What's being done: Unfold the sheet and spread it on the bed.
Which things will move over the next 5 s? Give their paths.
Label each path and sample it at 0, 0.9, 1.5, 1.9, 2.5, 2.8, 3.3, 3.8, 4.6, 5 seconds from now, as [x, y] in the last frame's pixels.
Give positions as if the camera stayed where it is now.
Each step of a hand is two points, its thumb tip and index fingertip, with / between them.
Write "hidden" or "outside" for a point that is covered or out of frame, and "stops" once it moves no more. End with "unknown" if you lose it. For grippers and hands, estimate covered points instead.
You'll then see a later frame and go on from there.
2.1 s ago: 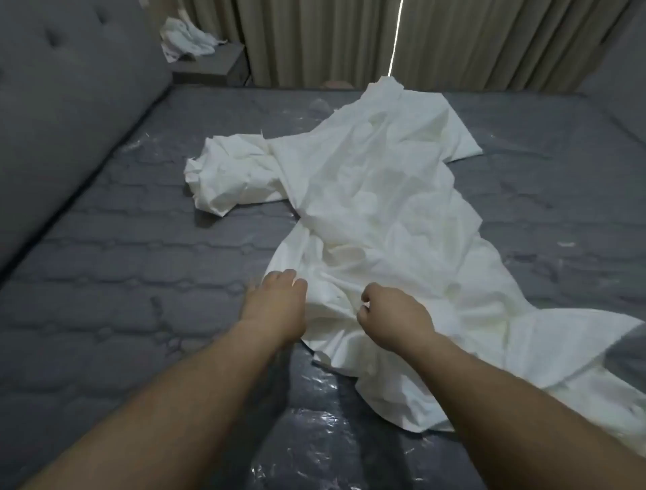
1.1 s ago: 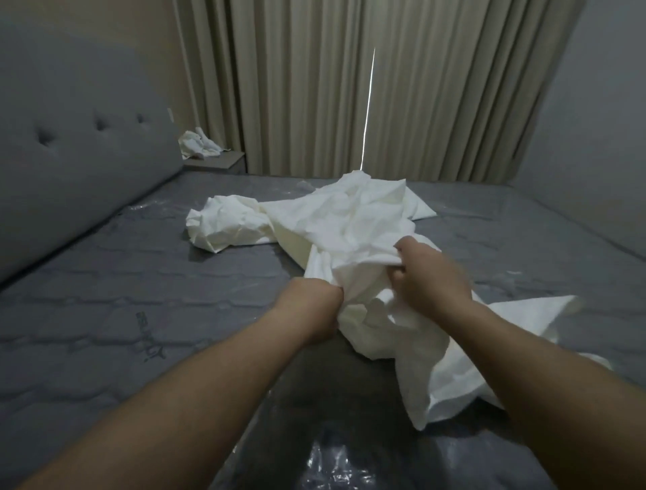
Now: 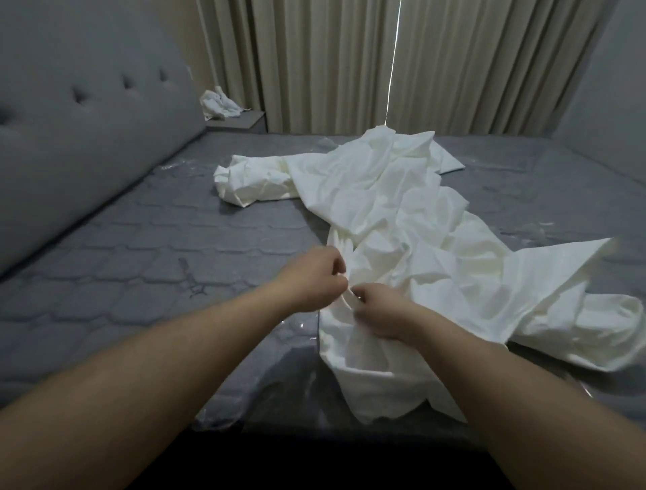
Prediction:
white bed sheet: [414, 253] [376, 230] [380, 250] [368, 252] [347, 244] [334, 259] [333, 252] [342, 245] [210, 193] [283, 230]
left hand: [341, 277]/[341, 272] [218, 169]/[220, 165] [226, 349]/[229, 357] [232, 220]/[245, 262] [49, 166]/[59, 154] [27, 191]/[38, 180] [254, 248]/[254, 237] [201, 136]/[203, 128] [287, 193]/[289, 228] [144, 123]/[154, 132]
right hand: [361, 310]/[349, 308] [395, 232]/[379, 232] [263, 289]/[257, 279] [258, 360]/[203, 367] [238, 331]/[236, 289] [256, 377]/[263, 382] [255, 31]/[243, 11] [308, 312]/[328, 269] outside [314, 300]/[316, 255]

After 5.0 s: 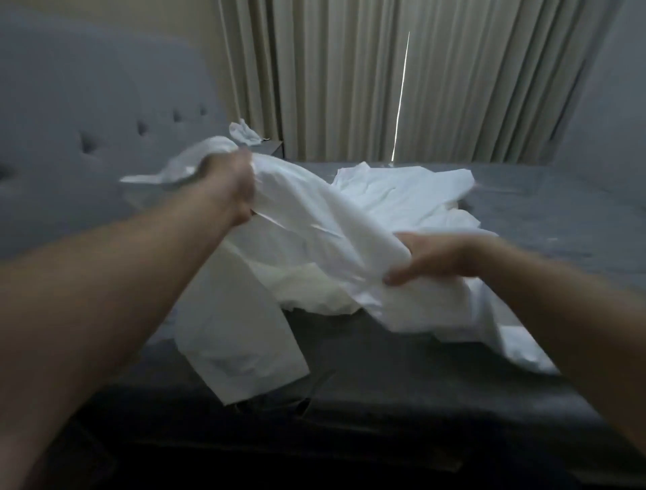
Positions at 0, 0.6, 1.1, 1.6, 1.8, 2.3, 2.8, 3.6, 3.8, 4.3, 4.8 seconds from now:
white bed sheet: [338, 237] [322, 235] [281, 239] [256, 200] [254, 188] [268, 143] [243, 146] [317, 132] [318, 117] [337, 198] [294, 182]
left hand: [257, 153]/[257, 160] [241, 187]/[233, 193] [239, 282]/[252, 276] [294, 258]/[290, 238] [303, 199]/[304, 211] outside outside [270, 84]/[262, 108] [409, 165]/[382, 173] [332, 132]/[337, 155] outside
right hand: [383, 285]/[375, 254] [330, 296]/[341, 299] [271, 208]/[263, 216] [249, 108]/[236, 119] [235, 108]/[230, 122] [305, 213]/[364, 207] [365, 147]/[355, 159] outside outside [342, 81]/[354, 44] [334, 216]/[390, 220]

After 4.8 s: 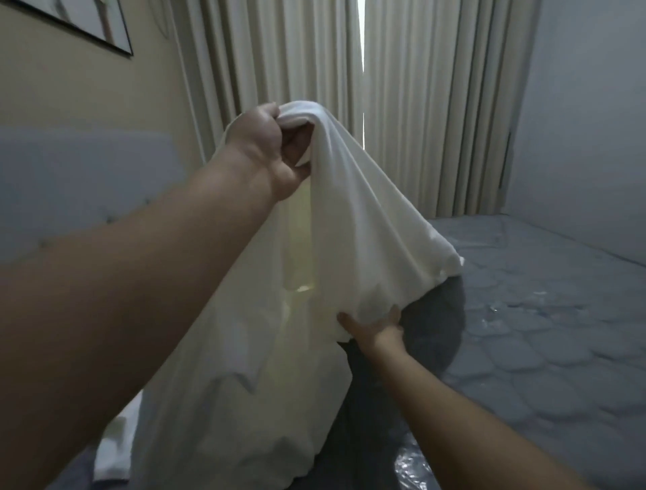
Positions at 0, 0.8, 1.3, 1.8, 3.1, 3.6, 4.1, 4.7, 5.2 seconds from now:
white bed sheet: [298, 293] [350, 230] [364, 290] [344, 313] [402, 266] [449, 334] [488, 335] [536, 338] [467, 345]
left hand: [277, 112]/[301, 109] [274, 148]/[296, 152] [321, 193]/[318, 205] [343, 263]/[323, 254] [393, 184]/[374, 184] [455, 292]/[458, 284] [559, 419]/[537, 370] [603, 420]/[596, 379] [371, 396]/[367, 354]
right hand: [337, 312]/[393, 305] [497, 48]/[481, 58] [488, 322]/[513, 316] [449, 287]/[447, 288] [545, 113]/[536, 125] [631, 273]/[629, 275] [638, 396]/outside outside [398, 360]/[388, 330]

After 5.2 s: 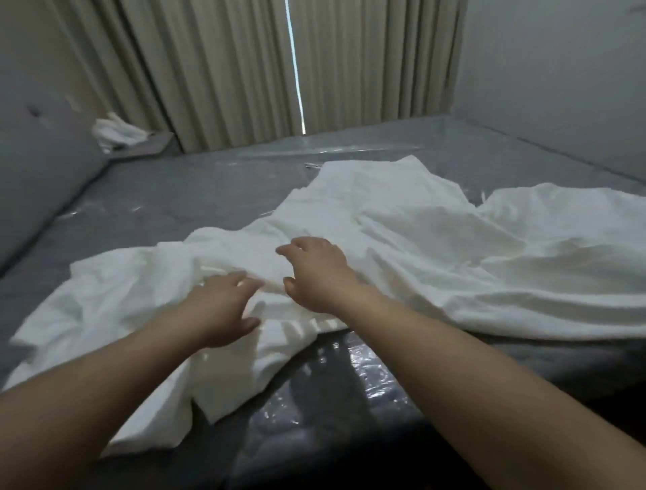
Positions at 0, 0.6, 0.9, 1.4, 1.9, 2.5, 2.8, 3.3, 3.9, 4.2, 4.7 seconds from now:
white bed sheet: [363, 253] [261, 276] [251, 243] [216, 254] [206, 256] [150, 286] [182, 312] [78, 386] [106, 385] [124, 378] [46, 367]
left hand: [261, 320]/[260, 277] [227, 393]/[245, 360] [215, 315]/[210, 304] [193, 368]/[195, 352] [72, 375]/[80, 361] outside/[34, 307] outside outside outside outside outside
right hand: [288, 278]/[280, 248] [298, 267]/[297, 269] [357, 159]/[366, 157] [239, 253]/[235, 231] [152, 277]/[161, 280] [82, 370]/[68, 373] [146, 427]/[164, 426] outside [34, 325]/[22, 323] [39, 316]/[42, 313] outside/[59, 450]

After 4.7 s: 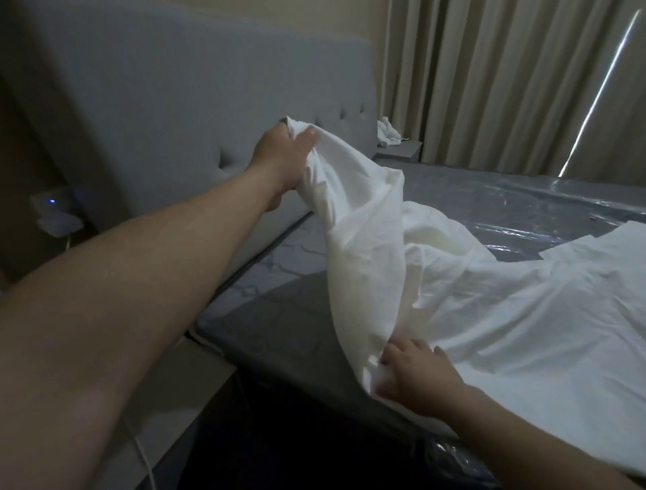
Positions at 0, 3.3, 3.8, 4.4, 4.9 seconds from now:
white bed sheet: [454, 308] [399, 219] [407, 280] hidden hidden
left hand: [313, 126]/[309, 140] outside [313, 298]/[305, 296] unknown
right hand: [376, 389]/[383, 360] [391, 221]/[402, 173] [341, 351]/[344, 320] unknown

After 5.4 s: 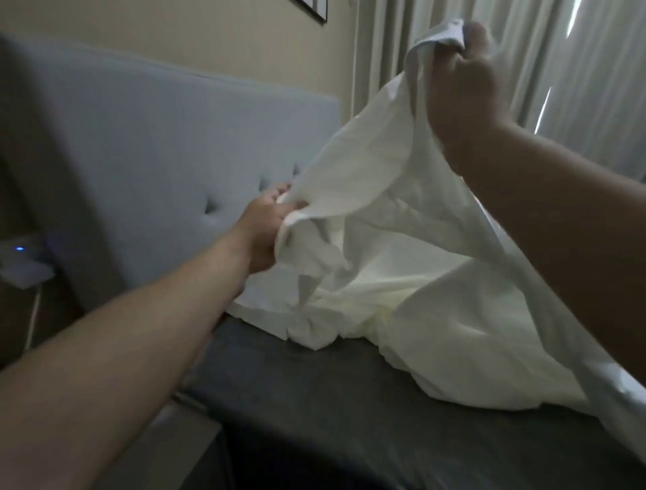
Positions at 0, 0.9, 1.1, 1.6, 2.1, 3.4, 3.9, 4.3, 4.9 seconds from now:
white bed sheet: [414, 263] [400, 392] [403, 404] [462, 409] [462, 409] [573, 397] [610, 400] [645, 409] outside
left hand: [309, 207]/[311, 196] outside [271, 442]/[262, 433] [425, 455]/[420, 430] outside/[590, 463] outside/[571, 464] [604, 454]/[618, 461] outside outside
right hand: [450, 43]/[434, 47] outside outside outside outside outside outside outside outside

